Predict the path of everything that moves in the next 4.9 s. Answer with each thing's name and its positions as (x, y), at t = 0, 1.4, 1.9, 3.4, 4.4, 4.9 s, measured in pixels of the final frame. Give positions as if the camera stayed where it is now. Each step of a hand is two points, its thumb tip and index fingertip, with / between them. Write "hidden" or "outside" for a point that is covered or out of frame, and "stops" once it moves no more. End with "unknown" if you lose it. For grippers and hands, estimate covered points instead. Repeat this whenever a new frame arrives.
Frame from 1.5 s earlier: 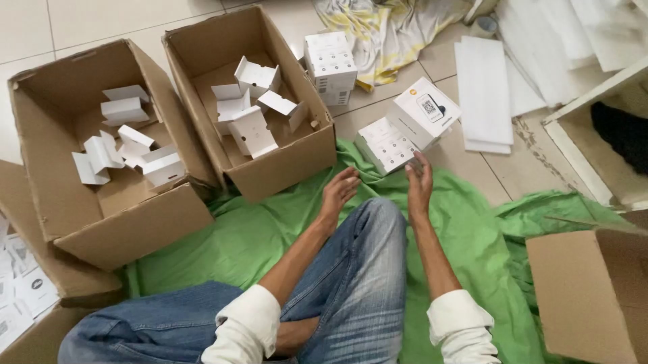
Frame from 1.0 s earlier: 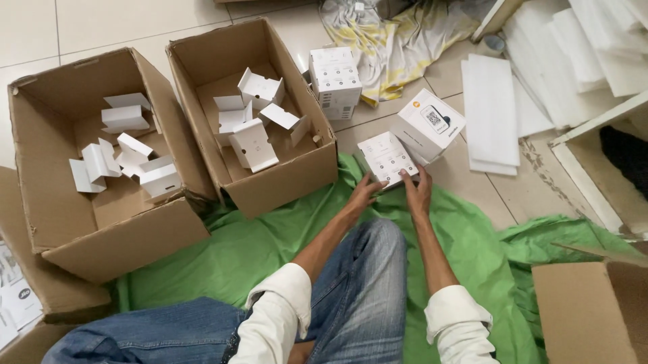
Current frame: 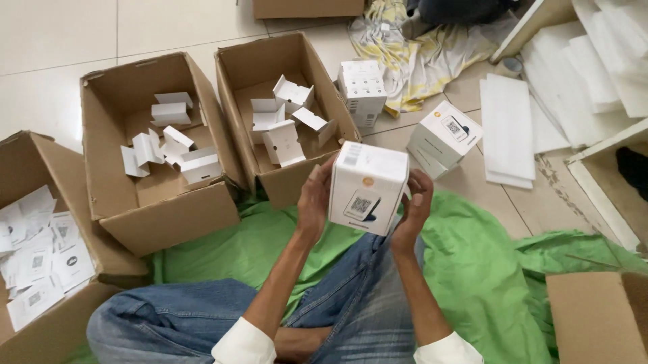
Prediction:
white product box with QR code picture: (368, 188) (266, 232) (270, 241) (278, 254) stops
left hand: (311, 169)/(339, 154) (255, 250)/(245, 235) (255, 252)/(242, 239) (267, 272)/(256, 291) (252, 278)/(247, 247) (267, 282)/(260, 251)
right hand: (418, 194)/(413, 172) (291, 234)/(296, 221) (293, 237)/(296, 225) (302, 248)/(315, 254) (299, 247)/(309, 256) (315, 235)/(311, 246)

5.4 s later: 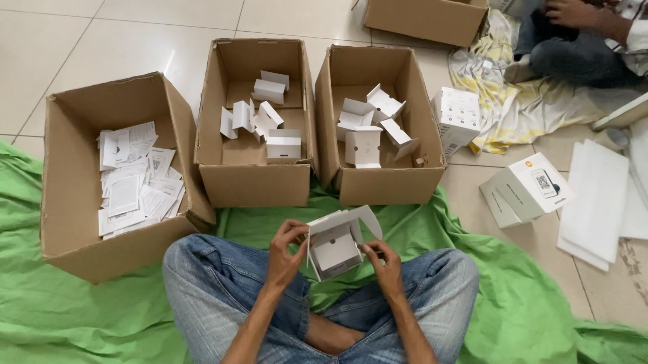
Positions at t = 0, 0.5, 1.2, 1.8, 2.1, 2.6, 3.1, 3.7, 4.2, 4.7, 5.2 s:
white cardboard insert with round hole: (335, 251) (335, 251) (335, 251) (332, 256) (332, 254) (337, 250) (332, 250) (384, 151) (398, 162) stops
left hand: (313, 239)/(316, 226) (306, 216)/(297, 199) (302, 235)/(298, 221) (330, 276)/(330, 240) (325, 268)/(327, 234) (327, 268)/(332, 236) (321, 271)/(317, 229) (362, 168)/(373, 132) (330, 260)/(333, 241) (325, 273)/(330, 252) (323, 265)/(329, 237)
right hand: (368, 248)/(362, 248) (353, 264)/(351, 245) (350, 263)/(351, 240) (338, 269)/(335, 237) (336, 270)/(336, 235) (342, 269)/(345, 231) (345, 268)/(353, 228) (405, 171)/(420, 139) (340, 254)/(337, 246) (331, 274)/(330, 261) (331, 273)/(323, 258)

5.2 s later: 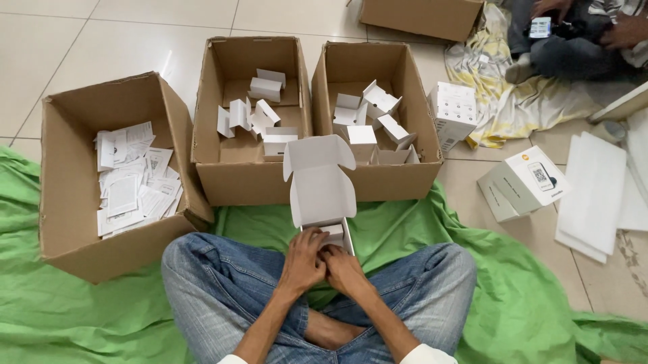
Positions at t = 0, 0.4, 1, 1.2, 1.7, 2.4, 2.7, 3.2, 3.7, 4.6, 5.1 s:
folded white cardboard insert with slot: (330, 235) (331, 239) (318, 241) (297, 247) (285, 268) (263, 215) (243, 119) stops
left hand: (319, 261)/(325, 232) (317, 250)/(323, 234) (299, 237)/(298, 222) (281, 239)/(283, 211) (291, 248)/(284, 223) (252, 222)/(252, 207) (228, 154)/(217, 126) (314, 237)/(299, 214) (298, 221)/(300, 223) (296, 223)/(298, 225) (296, 227)/(299, 223)
right hand: (327, 268)/(319, 253) (327, 264)/(320, 257) (326, 260)/(338, 217) (320, 234)/(325, 203) (281, 239)/(274, 225) (285, 225)/(269, 211) (299, 169)/(286, 159) (339, 244)/(345, 219) (328, 261)/(326, 235) (321, 271)/(329, 241) (322, 273)/(329, 246)

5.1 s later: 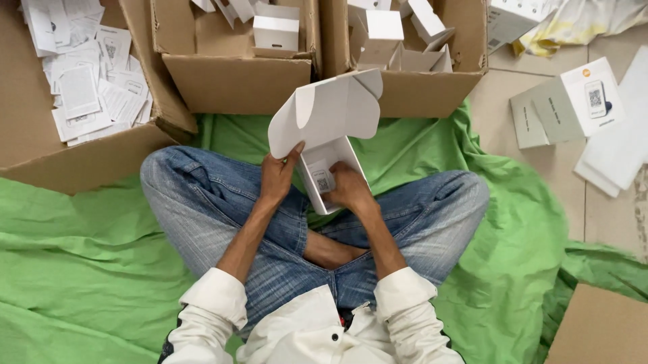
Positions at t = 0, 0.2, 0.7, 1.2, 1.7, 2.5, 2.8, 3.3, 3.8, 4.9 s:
white product box with QR code picture: (330, 165) (328, 164) (331, 168) (328, 168) (325, 165) (327, 169) (328, 167) (327, 167) (325, 168) (308, 163)
left hand: (299, 148)/(302, 142) (296, 144)/(300, 143) (302, 144)/(305, 141) (300, 145)/(303, 140) (295, 140)/(298, 140) (296, 141)/(300, 141) (297, 141)/(301, 146) (296, 141)/(300, 147) (295, 142)/(298, 149) (305, 172)/(303, 158)
right hand: (324, 198)/(334, 169) (325, 190)/(332, 157) (327, 190)/(320, 156) (321, 191)/(323, 158) (311, 180)/(321, 155) (316, 197)/(317, 155) (322, 203)/(319, 155) (329, 201)/(317, 161) (333, 190)/(321, 168) (310, 163)/(322, 144)

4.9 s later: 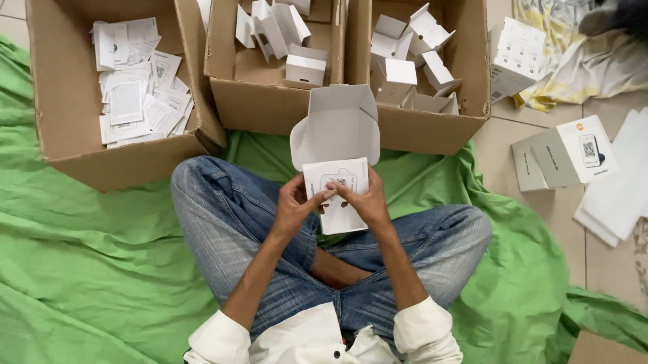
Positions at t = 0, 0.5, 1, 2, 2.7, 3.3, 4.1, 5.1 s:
white product box with QR code picture: (337, 172) (337, 172) (330, 197) (348, 175) (349, 173) (349, 181) (358, 159) (339, 190)
white paper leaflet with QR code: (338, 194) (178, 108) (150, 116) stops
left hand: (326, 193)/(324, 180) (162, 132)/(173, 126) (302, 166)/(295, 149) (300, 195)/(321, 152) (341, 197)/(320, 161) (329, 197)/(320, 183) (333, 153)/(329, 144) (327, 220)/(320, 177)
right hand: (332, 185)/(343, 168) (317, 187)/(313, 182) (377, 155)/(385, 144) (368, 193)/(375, 158) (356, 202)/(377, 165) (363, 204)/(372, 192) (384, 156)/(384, 139) (355, 206)/(363, 189)

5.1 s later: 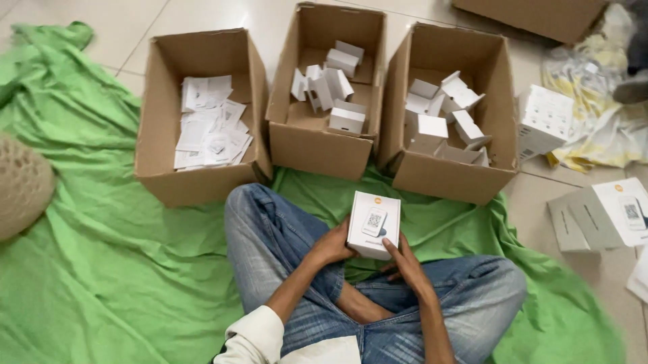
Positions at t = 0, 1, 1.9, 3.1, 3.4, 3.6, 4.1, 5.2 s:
white product box with QR code picture: (374, 225) outside outside hidden hidden hidden hidden hidden
white product box with QR code picture: (613, 215) hidden hidden outside outside (637, 225) outside (399, 196)
left hand: (359, 254)/(356, 211) outside (120, 344)/(66, 340) (579, 243)/(592, 230) (583, 259)/(594, 243) (585, 244)/(578, 218) (596, 241)/(584, 211) (367, 212)/(361, 199)
right hand: (387, 242)/(396, 229) outside outside/(110, 360) outside outside outside (633, 246)/outside (414, 229)/(421, 204)

